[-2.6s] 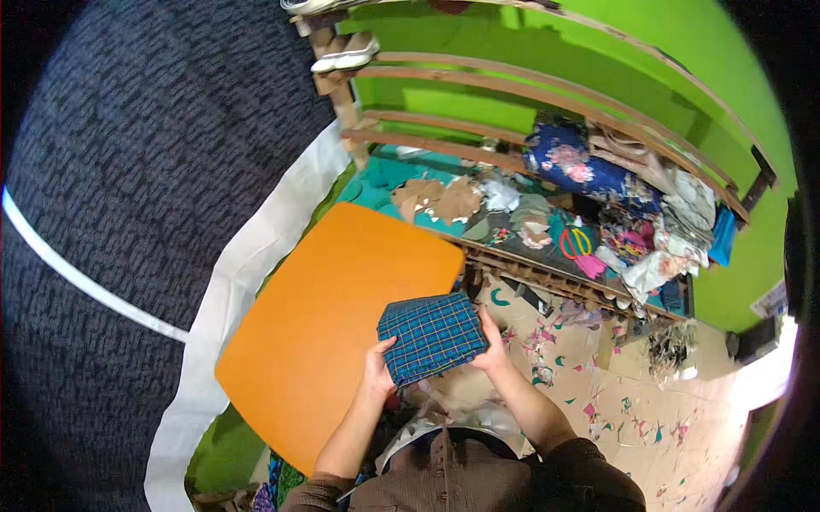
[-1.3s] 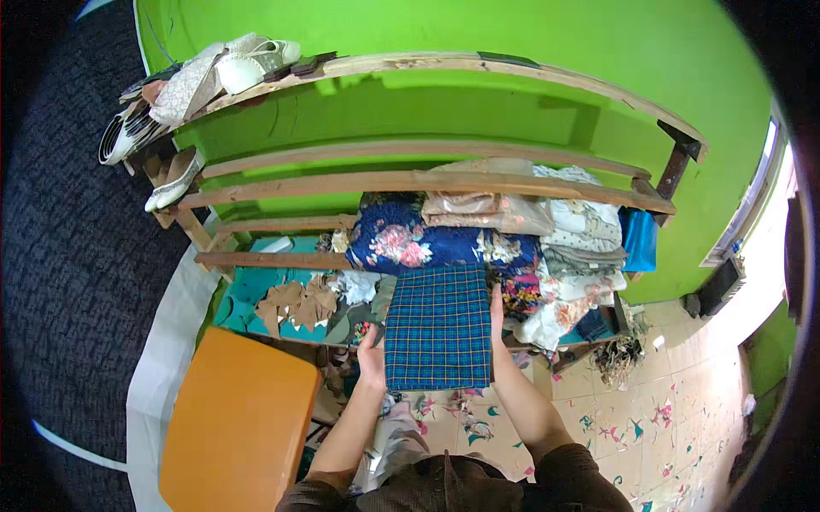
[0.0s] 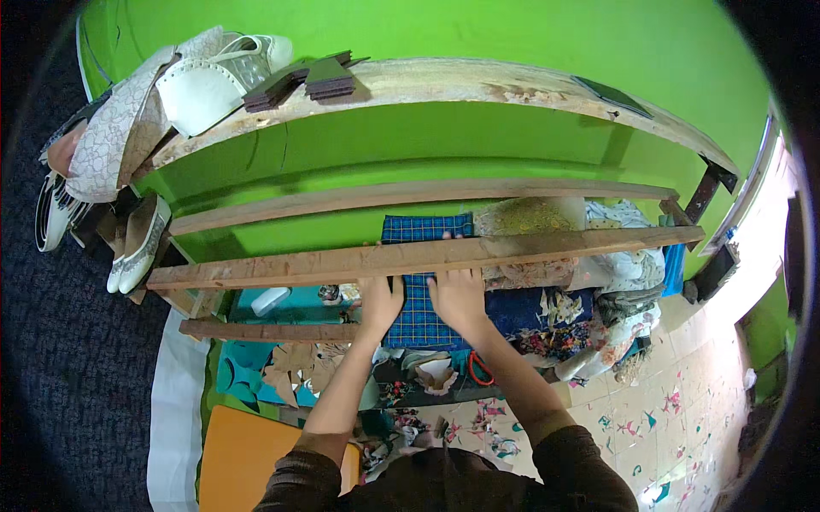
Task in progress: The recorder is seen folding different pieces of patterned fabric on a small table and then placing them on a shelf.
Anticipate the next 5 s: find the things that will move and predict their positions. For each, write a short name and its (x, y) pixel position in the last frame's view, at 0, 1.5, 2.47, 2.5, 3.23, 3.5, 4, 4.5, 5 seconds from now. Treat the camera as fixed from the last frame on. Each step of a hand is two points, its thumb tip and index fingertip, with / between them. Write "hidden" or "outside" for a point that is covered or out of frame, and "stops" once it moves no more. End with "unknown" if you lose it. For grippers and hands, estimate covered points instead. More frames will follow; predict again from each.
folded blue plaid cloth: (423, 284) (438, 307) stops
left hand: (397, 276)/(387, 256) (433, 438)/(408, 424) outside outside outside outside outside outside outside
right hand: (436, 275)/(445, 245) (455, 430)/(441, 405) outside outside outside outside outside outside outside

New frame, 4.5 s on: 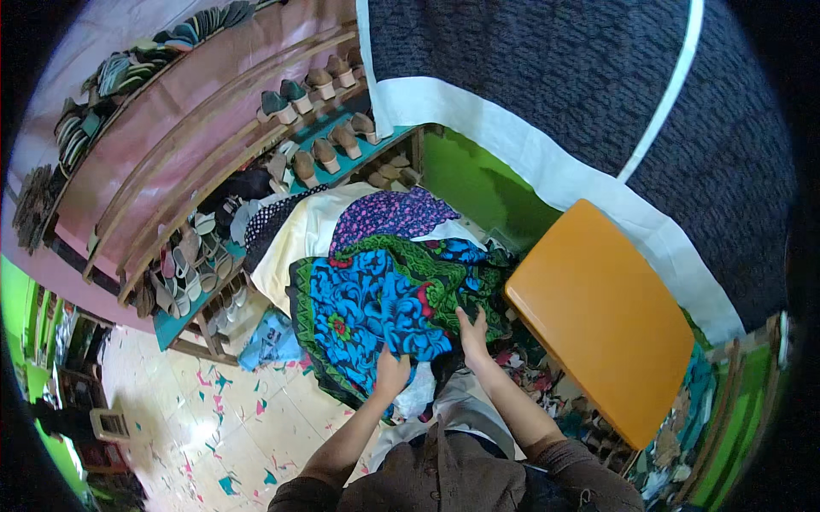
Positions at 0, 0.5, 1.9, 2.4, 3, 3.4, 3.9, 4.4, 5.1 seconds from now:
blue floral fabric with green border: (391, 311) (413, 376) outside (514, 493) (517, 503) (560, 499) (572, 482) (502, 498) (566, 453)
left hand: (405, 351)/(404, 341) (422, 465)/(434, 440) (535, 496)/(544, 490) (536, 472)/(547, 462) (607, 484)/(618, 483) (597, 408)/(622, 400) (591, 359)/(623, 343) (556, 475)/(594, 454) (651, 378)/(671, 357)
right hand: (456, 310)/(472, 306) (462, 414)/(466, 395) outside/(618, 509) (604, 498)/(621, 487) (555, 507)/(584, 474) (630, 509)/(651, 491) (656, 492)/(669, 484) (568, 477)/(584, 452) (612, 447)/(668, 402)

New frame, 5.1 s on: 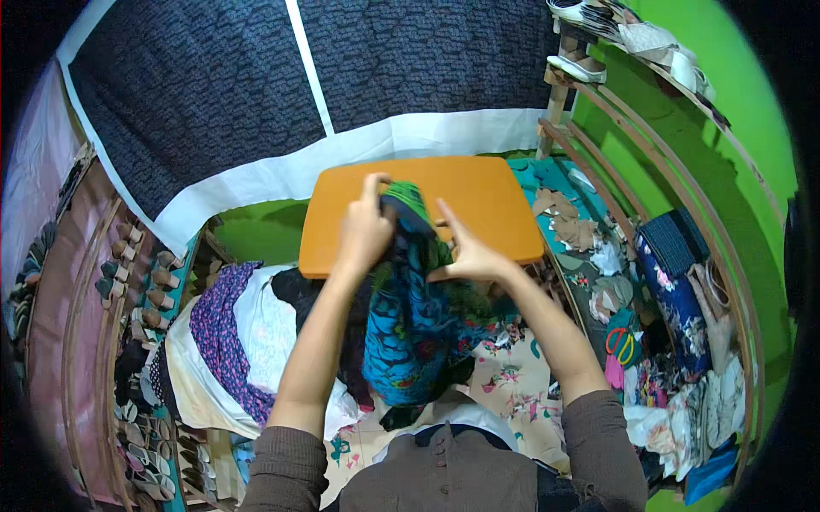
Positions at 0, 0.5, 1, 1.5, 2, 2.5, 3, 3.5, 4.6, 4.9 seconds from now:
blue floral fabric with green border: (413, 314) (443, 256) (452, 257) (470, 269) (438, 307) (462, 339) (434, 241) (425, 153) (415, 211) (413, 206)
left hand: (384, 204)/(379, 179) (433, 234)/(429, 213) (428, 206)/(433, 183) (420, 316)/(415, 303) (359, 295)/(364, 273) (362, 340)/(356, 329) (351, 172)/(350, 159) (340, 82)/(341, 77) (399, 223)/(386, 210) (390, 214)/(375, 202)
right hand: (432, 271)/(442, 200) (486, 177)/(476, 162) (462, 218)/(454, 159) (521, 194)/(507, 176) (566, 236)/(559, 229) (571, 295)/(567, 286) (533, 161)/(528, 149) (493, 89)/(498, 72) (439, 216)/(441, 203) (445, 208)/(454, 190)

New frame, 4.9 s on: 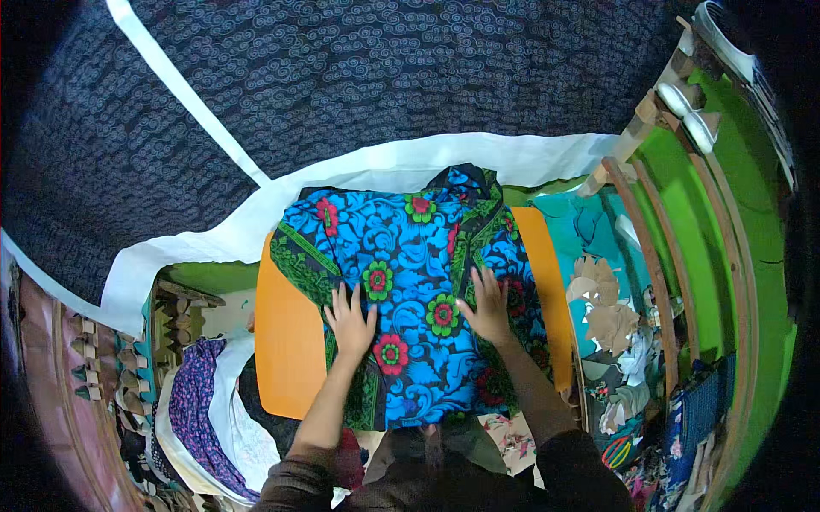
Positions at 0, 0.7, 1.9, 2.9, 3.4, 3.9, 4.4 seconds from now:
blue floral fabric with green border: (410, 301) (420, 316) (427, 361) (447, 415) (423, 449) outside outside
left hand: (377, 311)/(354, 288) (315, 378)/(322, 366) (314, 411)/(313, 411) (430, 446)/(432, 438) (471, 493)/(477, 484) (418, 494)/(421, 489) outside
right hand: (457, 305)/(472, 274) (552, 334)/(545, 322) (548, 394)/(548, 398) (601, 412)/(603, 413) (504, 477)/(497, 470) outside outside

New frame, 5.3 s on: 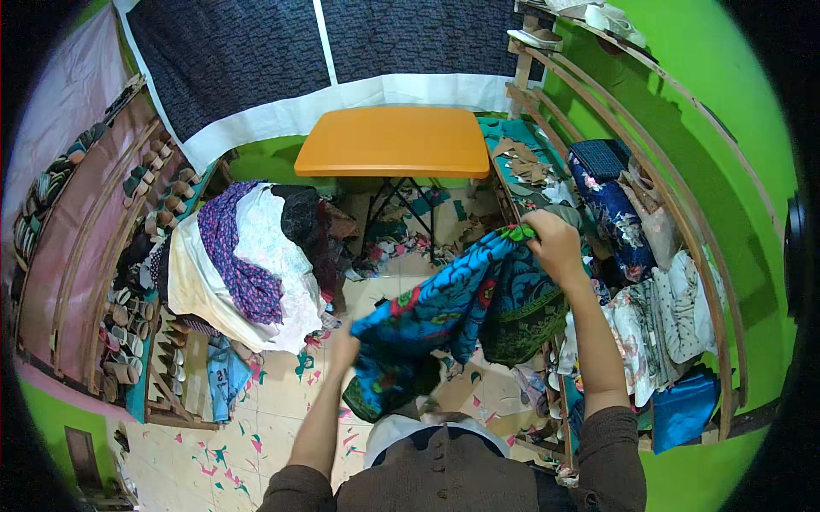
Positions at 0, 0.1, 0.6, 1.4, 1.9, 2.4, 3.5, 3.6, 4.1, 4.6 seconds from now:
blue floral fabric with green border: (455, 307) (438, 303) (428, 276) (381, 208) (391, 159) (400, 117) (408, 148) (411, 144) (412, 147) (419, 135)
left hand: (354, 337)/(357, 324) (330, 315)/(333, 299) (327, 278)/(325, 271) (294, 199)/(294, 189) (335, 134)/(334, 127) (331, 89)/(332, 90) (416, 169)/(409, 156) (417, 163)/(408, 151) (439, 184)/(437, 180) (434, 154)/(429, 153)
right hand: (524, 241)/(523, 227) (528, 241)/(536, 229) (539, 199)/(542, 189) (508, 147)/(515, 143) (489, 103)/(494, 105) (462, 66)/(468, 71) (496, 134)/(499, 135) (500, 132)/(503, 135) (473, 175)/(485, 170) (506, 141)/(505, 146)

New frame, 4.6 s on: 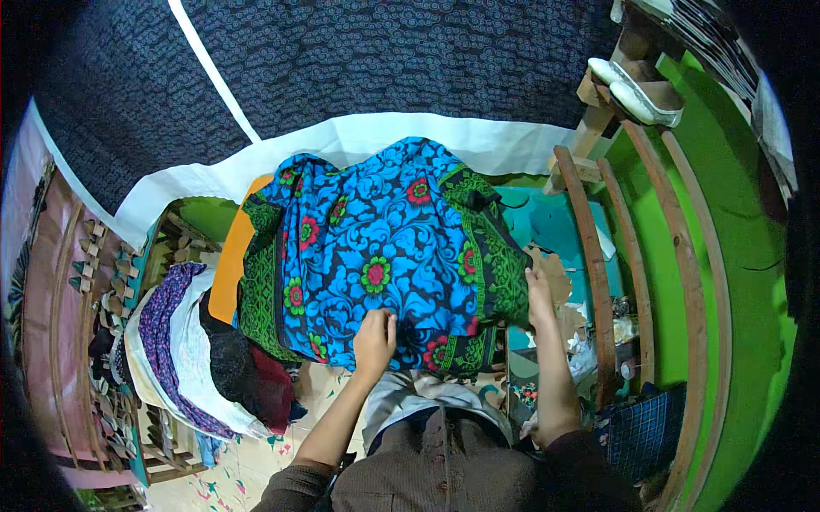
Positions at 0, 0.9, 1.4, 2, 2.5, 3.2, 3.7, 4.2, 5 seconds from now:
blue floral fabric with green border: (378, 262) (370, 264) (358, 259) (325, 246) (327, 234) (306, 237) (305, 239) (318, 248) (307, 267)
left hand: (393, 319)/(386, 314) (369, 338)/(361, 326) (301, 317)/(280, 299) (232, 316)/(228, 300) (270, 299)/(266, 279) (207, 210)/(211, 203) (255, 295)/(244, 275) (274, 325)/(256, 310) (233, 332)/(237, 324)
right hand: (529, 269)/(526, 270) (440, 315)/(438, 294) (350, 322)/(345, 309) (330, 273)/(331, 252) (353, 287)/(355, 268) (310, 230)/(316, 214) (310, 222)/(317, 206) (287, 321)/(287, 301) (284, 316)/(281, 301)

